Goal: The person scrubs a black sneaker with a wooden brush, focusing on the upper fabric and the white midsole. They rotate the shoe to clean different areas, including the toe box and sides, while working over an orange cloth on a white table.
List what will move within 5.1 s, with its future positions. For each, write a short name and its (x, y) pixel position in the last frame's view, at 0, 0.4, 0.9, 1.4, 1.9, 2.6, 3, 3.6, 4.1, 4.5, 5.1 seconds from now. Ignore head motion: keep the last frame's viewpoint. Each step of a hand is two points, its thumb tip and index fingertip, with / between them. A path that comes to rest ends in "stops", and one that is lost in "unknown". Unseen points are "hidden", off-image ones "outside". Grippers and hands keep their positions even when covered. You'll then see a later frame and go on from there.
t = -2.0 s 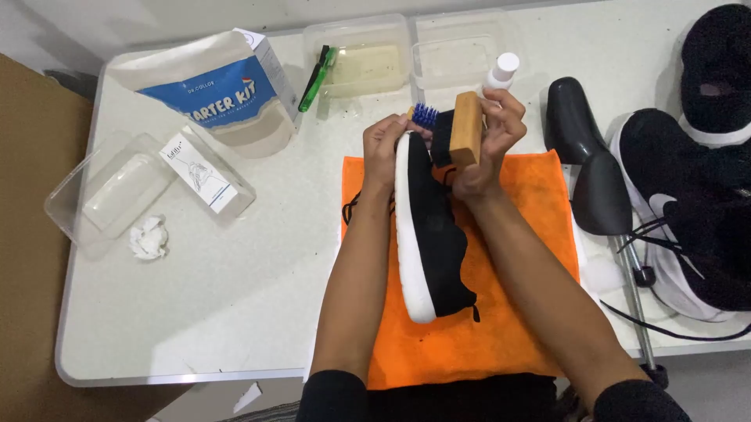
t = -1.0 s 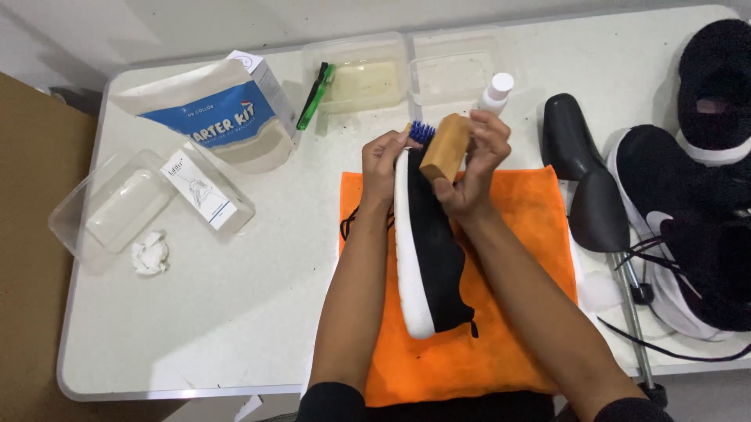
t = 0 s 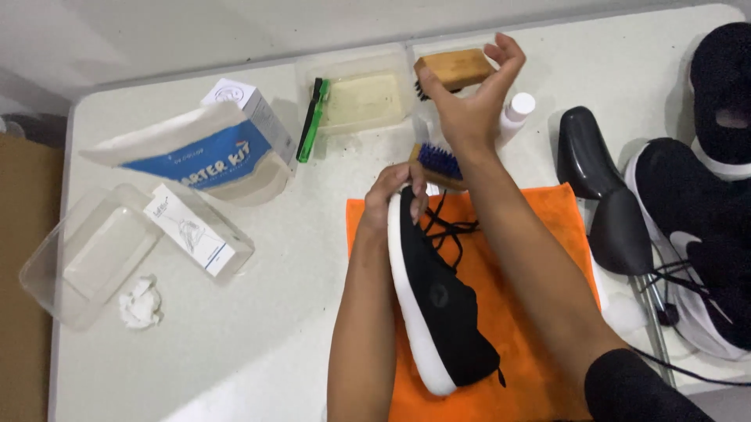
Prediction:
black sneaker with white sole: (437, 295) (441, 288) (444, 290) (421, 286) (412, 287) (447, 290) (452, 296) (406, 271) (406, 268) (408, 272) (403, 267)
wooden brush with black bristles: (453, 71) (450, 74) (448, 75) (448, 177) (444, 228) (442, 219) (451, 201) (448, 243) (437, 236) (438, 228) (433, 269)
left hand: (409, 170)/(420, 192) (419, 168)/(427, 193) (423, 168)/(427, 193) (383, 159)/(401, 187) (360, 154)/(389, 192) (421, 217)/(431, 177) (425, 242)/(439, 166) (399, 216)/(412, 171) (405, 210)/(414, 172) (411, 207)/(419, 171) (411, 205)/(418, 171)
right hand: (424, 69)/(496, 38) (418, 80)/(489, 34) (419, 82)/(474, 41) (482, 214)/(446, 141) (431, 269)/(442, 211) (428, 261)/(438, 209) (464, 252)/(453, 183) (457, 305)/(445, 236) (439, 292)/(419, 233) (423, 262)/(413, 208) (419, 253)/(413, 217)

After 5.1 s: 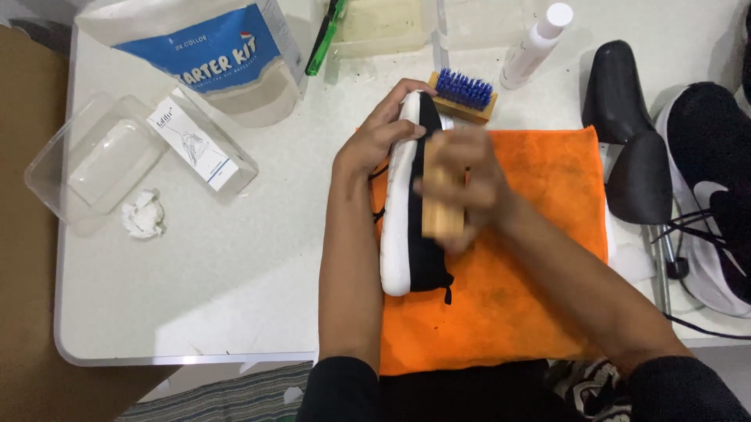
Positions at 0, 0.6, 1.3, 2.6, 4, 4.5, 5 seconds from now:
wooden brush with black bristles: (441, 190) (452, 194) (472, 174) (459, 197) (448, 160) (450, 144) (452, 157)
left hand: (424, 129)/(435, 94) (418, 129)/(432, 92) (418, 129)/(433, 90) (419, 131)/(432, 95) (413, 123)/(421, 84) (408, 108)/(409, 72) (411, 103)/(410, 62)
right hand: (428, 172)/(425, 133) (448, 255)/(428, 193) (456, 223)/(450, 159) (461, 241)/(437, 190) (457, 219)/(434, 152) (443, 183)/(437, 129) (465, 212)/(443, 150)

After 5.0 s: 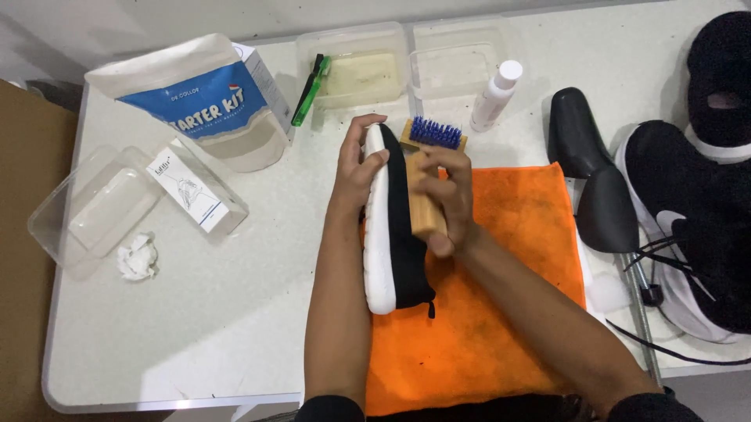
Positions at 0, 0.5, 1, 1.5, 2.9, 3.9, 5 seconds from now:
wooden brush with black bristles: (422, 197) (420, 197) (429, 191) (416, 219) (434, 223) (426, 231) (454, 110)
left hand: (386, 149)/(384, 113) (388, 149)/(385, 118) (388, 149)/(386, 118) (387, 149)/(387, 121) (387, 149)/(388, 118) (376, 151)/(388, 121) (386, 159)/(404, 121)
right hand: (436, 247)/(416, 190) (425, 250)/(408, 184) (432, 248)/(423, 183) (406, 282)/(404, 209) (445, 284)/(426, 216) (399, 238)/(390, 198) (440, 151)/(448, 53)

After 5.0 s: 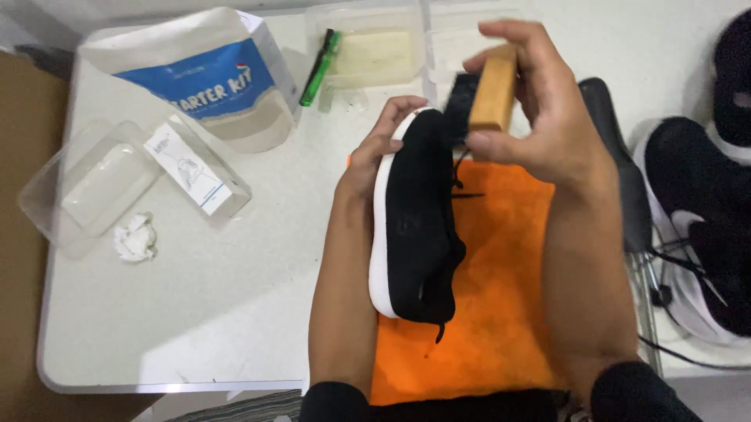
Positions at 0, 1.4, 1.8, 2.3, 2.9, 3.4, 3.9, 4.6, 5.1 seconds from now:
black sneaker with white sole: (417, 218) (401, 206) (396, 212) (415, 211) (408, 212) stops
wooden brush with black bristles: (486, 96) (452, 119) (441, 114) (474, 89) (451, 113) (457, 128) (450, 145) (467, 136) (460, 174)
left hand: (401, 146)/(422, 105) (347, 171)/(353, 103) (367, 176)/(376, 132) (372, 148)/(394, 106) (387, 124)/(419, 101) (385, 103)/(413, 111) (384, 103)/(417, 116) (393, 102)/(421, 115) (388, 101)/(417, 119)
right hand: (468, 140)/(483, 33) (432, 171)/(438, 91) (419, 165)/(414, 73) (430, 131)/(463, 55) (425, 149)/(436, 96) (443, 186)/(441, 106) (437, 191)/(445, 108) (453, 189)/(466, 109) (460, 225)/(439, 147)

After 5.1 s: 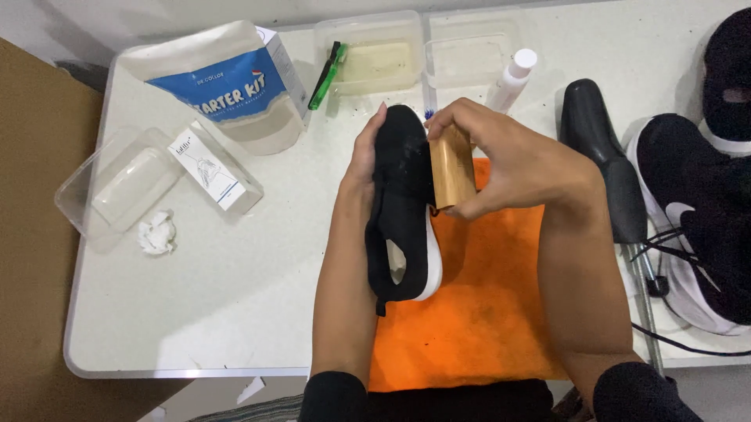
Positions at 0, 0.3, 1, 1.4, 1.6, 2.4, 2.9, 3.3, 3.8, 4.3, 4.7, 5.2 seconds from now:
wooden brush with black bristles: (451, 165) (453, 168) (417, 133) (431, 150) (445, 104) (448, 92) (429, 110) (449, 102) (429, 129) (440, 129) (452, 119) (441, 142)
right hand: (452, 212)/(431, 141) (458, 218)/(435, 141) (398, 178)/(395, 120) (417, 213)/(397, 145) (410, 154)/(423, 92) (407, 134)/(428, 78) (396, 157)/(408, 94) (430, 146)/(450, 71) (405, 171)/(408, 95) (419, 177)/(419, 88) (427, 167)/(435, 73) (424, 191)/(412, 108)

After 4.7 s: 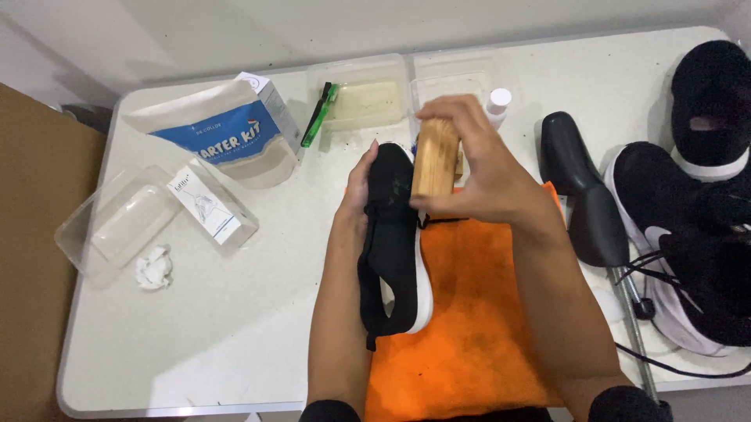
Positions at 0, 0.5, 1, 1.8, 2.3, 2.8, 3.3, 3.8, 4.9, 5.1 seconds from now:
black sneaker with white sole: (393, 240) (392, 242) (391, 242) (395, 248) (397, 252) (421, 250) (423, 248) (426, 245) (418, 246) (413, 242)
wooden brush with black bristles: (434, 159) (425, 180) (421, 173) (426, 166) (438, 144) (458, 173) (472, 164) (477, 167) (456, 123) (443, 157)
left hand: (377, 144)/(397, 150) (378, 140)/(405, 144) (380, 138)/(407, 146) (393, 145)/(416, 158) (386, 148)/(412, 160) (416, 139)/(439, 154) (417, 137)/(438, 153) (422, 134)/(446, 152) (413, 139)/(444, 144) (406, 136)/(439, 147)
right hand: (413, 204)/(416, 119) (411, 226)/(397, 149) (407, 218)/(398, 138) (409, 211)/(400, 137) (416, 197)/(424, 117) (444, 223)/(430, 140) (455, 213)/(447, 134) (462, 216)/(452, 133) (423, 166)/(454, 97) (434, 212)/(436, 126)

